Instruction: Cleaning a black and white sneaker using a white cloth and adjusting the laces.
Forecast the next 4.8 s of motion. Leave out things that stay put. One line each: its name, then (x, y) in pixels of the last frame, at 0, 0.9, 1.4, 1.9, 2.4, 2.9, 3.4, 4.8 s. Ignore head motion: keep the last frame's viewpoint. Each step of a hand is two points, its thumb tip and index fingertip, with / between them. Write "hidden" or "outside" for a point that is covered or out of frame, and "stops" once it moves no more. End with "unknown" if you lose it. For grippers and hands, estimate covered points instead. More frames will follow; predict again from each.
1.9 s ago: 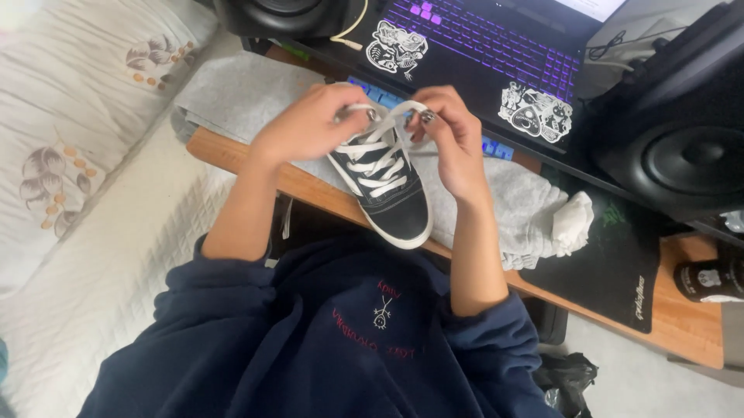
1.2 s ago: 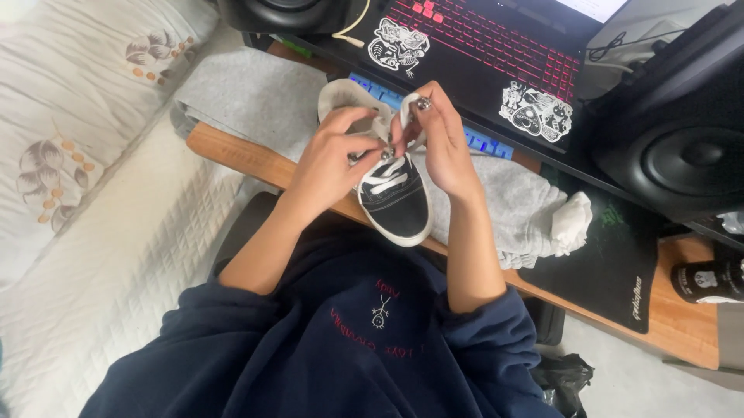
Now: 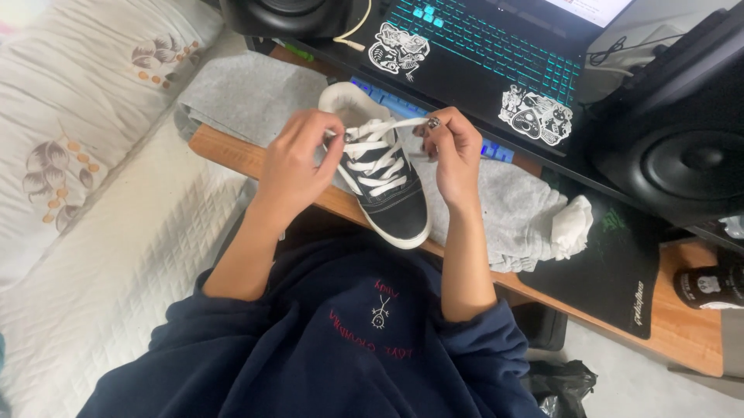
left hand: (340, 136)/(342, 135) (344, 154)/(343, 158) (353, 171)/(361, 173) (362, 158)/(368, 161) (360, 146)/(365, 144) (362, 152)/(347, 167) (365, 151)/(366, 146) (367, 154)/(352, 160)
right hand: (433, 124)/(426, 145) (444, 124)/(432, 143) (397, 165)/(394, 157) (402, 158)/(403, 178) (402, 139)/(388, 141) (381, 151)/(400, 152) (374, 169)/(364, 147) (366, 154)/(359, 142)

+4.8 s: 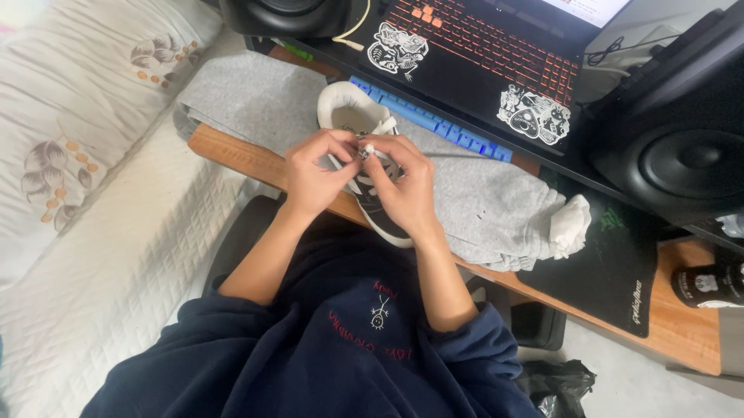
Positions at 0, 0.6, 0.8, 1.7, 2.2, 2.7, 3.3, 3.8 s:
left hand: (367, 154)/(352, 160) (367, 161)/(369, 135) (359, 157)/(366, 136) (357, 161)/(358, 149) (358, 151)/(364, 140) (358, 154)/(366, 133) (356, 148)/(359, 135) (360, 155)/(371, 137)
right hand: (366, 154)/(359, 142) (361, 158)/(353, 152) (357, 161)/(349, 153) (368, 157)/(359, 153) (375, 149)/(369, 137) (381, 145)/(374, 136) (371, 153)/(366, 145) (360, 161)/(356, 152)

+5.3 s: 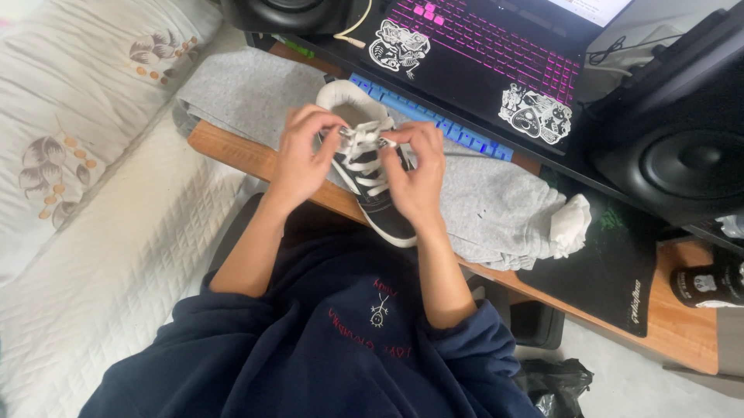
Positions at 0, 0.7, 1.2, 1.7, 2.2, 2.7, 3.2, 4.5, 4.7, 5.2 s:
left hand: (335, 128)/(345, 129) (331, 125)/(337, 126) (361, 147)/(348, 130) (383, 144)/(362, 147) (365, 137)/(358, 138) (365, 151)/(367, 150) (361, 151)/(363, 151) (365, 138)/(367, 134) (365, 140)/(368, 139) (351, 128)/(356, 131)
right hand: (384, 144)/(383, 141) (387, 154)/(393, 127) (402, 141)/(401, 140) (418, 147)/(419, 117) (383, 146)/(390, 125) (399, 133)/(396, 124) (372, 166)/(367, 126) (380, 156)/(377, 142) (388, 157)/(382, 142) (395, 152)/(400, 145)

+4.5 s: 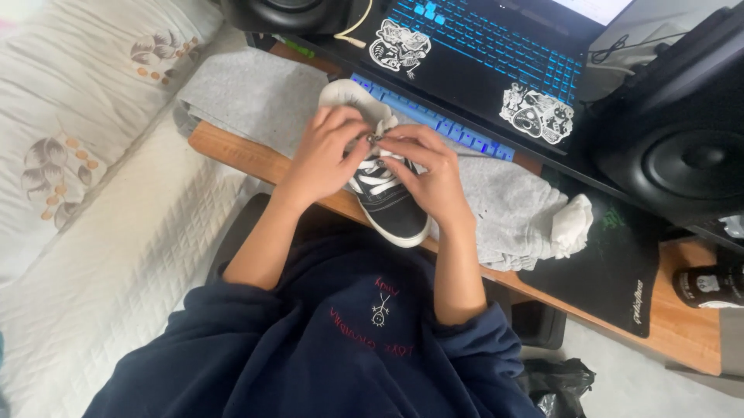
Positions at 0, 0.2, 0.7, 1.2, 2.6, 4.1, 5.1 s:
black and white sneaker: (375, 165) (375, 164) (375, 163) (376, 164) (365, 139) (367, 167) (369, 175)
white cloth: (571, 225) (571, 225) (571, 225) (571, 225) (414, 209) (410, 234) (489, 203)
left hand: (365, 138)/(367, 134) (366, 140)/(368, 139) (351, 128)/(356, 130) (356, 144)/(355, 120) (390, 206)/(386, 184) (388, 133)/(351, 137) (381, 128)/(350, 143)
right hand: (380, 156)/(377, 142) (388, 156)/(382, 142) (396, 152)/(400, 145) (518, 172)/(531, 155) (433, 203)/(426, 192) (434, 242)/(411, 243) (521, 210)/(514, 198)

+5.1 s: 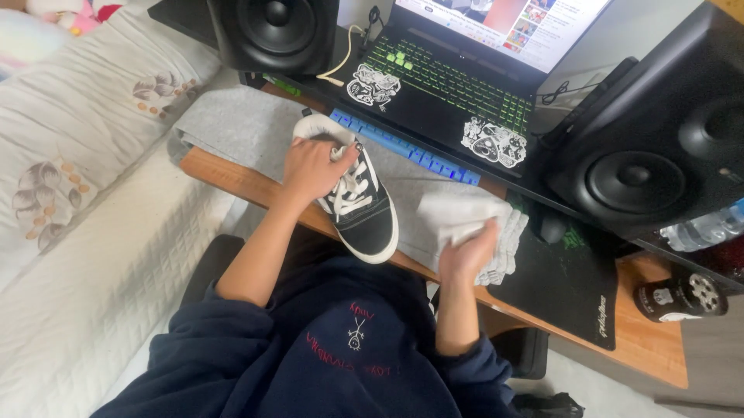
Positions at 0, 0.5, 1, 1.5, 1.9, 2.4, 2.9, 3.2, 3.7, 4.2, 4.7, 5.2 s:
black and white sneaker: (352, 190) (351, 194) (351, 192) (349, 188) (358, 191) (350, 186) (348, 175) (354, 184) (385, 185) (399, 193) (408, 197) (400, 189)
white cloth: (460, 216) (384, 183) (439, 166) (373, 262) (453, 185) (439, 224) (362, 202) (453, 212) (435, 198) (490, 226) (480, 218) (416, 196)
left hand: (362, 146)/(335, 163) (363, 146)/(336, 159) (362, 144)/(336, 161) (364, 144)/(335, 158) (366, 144)/(341, 158) (344, 145)/(336, 155) (314, 155)/(308, 133) (319, 208)/(299, 130) (373, 213)/(346, 147) (379, 198)/(355, 150) (373, 195)/(359, 153) (362, 193)/(352, 152)
right hand: (490, 223)/(485, 215) (396, 203)/(380, 192) (440, 206)/(432, 181) (401, 254)/(386, 248) (451, 218)/(458, 194) (468, 235)/(455, 240) (371, 236)/(365, 230) (471, 224)/(465, 211) (393, 234)/(390, 211) (527, 254)/(545, 251) (480, 220)/(487, 205) (404, 208)/(404, 192)

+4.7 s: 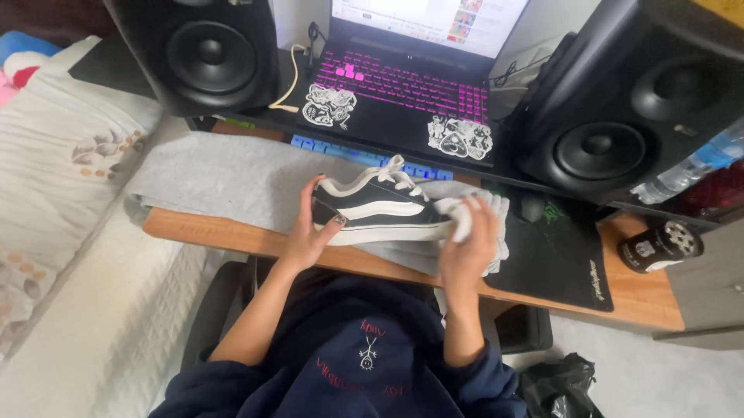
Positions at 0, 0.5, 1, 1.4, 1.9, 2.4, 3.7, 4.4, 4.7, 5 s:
white cloth: (458, 214) (392, 207) (358, 218) (448, 216) (384, 234) (369, 234) (425, 222) (446, 217) (431, 218) (475, 214)
left hand: (349, 216)/(325, 175) (337, 215)/(318, 174) (330, 212)/(317, 173) (336, 213)/(319, 174) (337, 210)/(319, 173) (336, 213)/(319, 175) stops
right hand: (459, 215)/(462, 200) (382, 221)/(379, 206) (337, 246)/(334, 222) (441, 219)/(446, 207) (385, 228)/(375, 216) (357, 233)/(355, 225) (416, 227)/(417, 216) (442, 222)/(437, 213) (427, 228)/(429, 214) (470, 217)/(470, 204)

